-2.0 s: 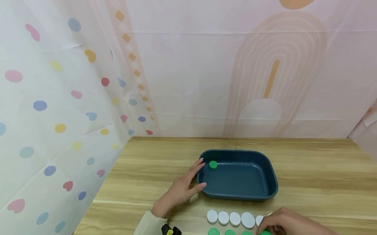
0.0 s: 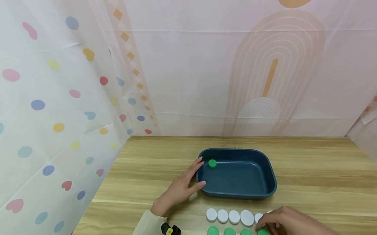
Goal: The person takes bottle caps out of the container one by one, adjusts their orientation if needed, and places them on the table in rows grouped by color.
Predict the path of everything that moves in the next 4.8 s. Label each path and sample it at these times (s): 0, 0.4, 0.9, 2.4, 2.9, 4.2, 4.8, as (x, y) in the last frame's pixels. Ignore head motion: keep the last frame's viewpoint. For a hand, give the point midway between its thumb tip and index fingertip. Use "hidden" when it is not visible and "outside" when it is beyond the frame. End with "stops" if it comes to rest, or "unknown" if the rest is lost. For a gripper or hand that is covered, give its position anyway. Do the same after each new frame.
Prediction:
green bottle cap: (212, 163) (212, 163) (212, 163) (212, 163) (216, 166) (215, 171) (228, 168)
right hand: (251, 232) (250, 223) (244, 200) (205, 167) (206, 171) (205, 173) (217, 170)

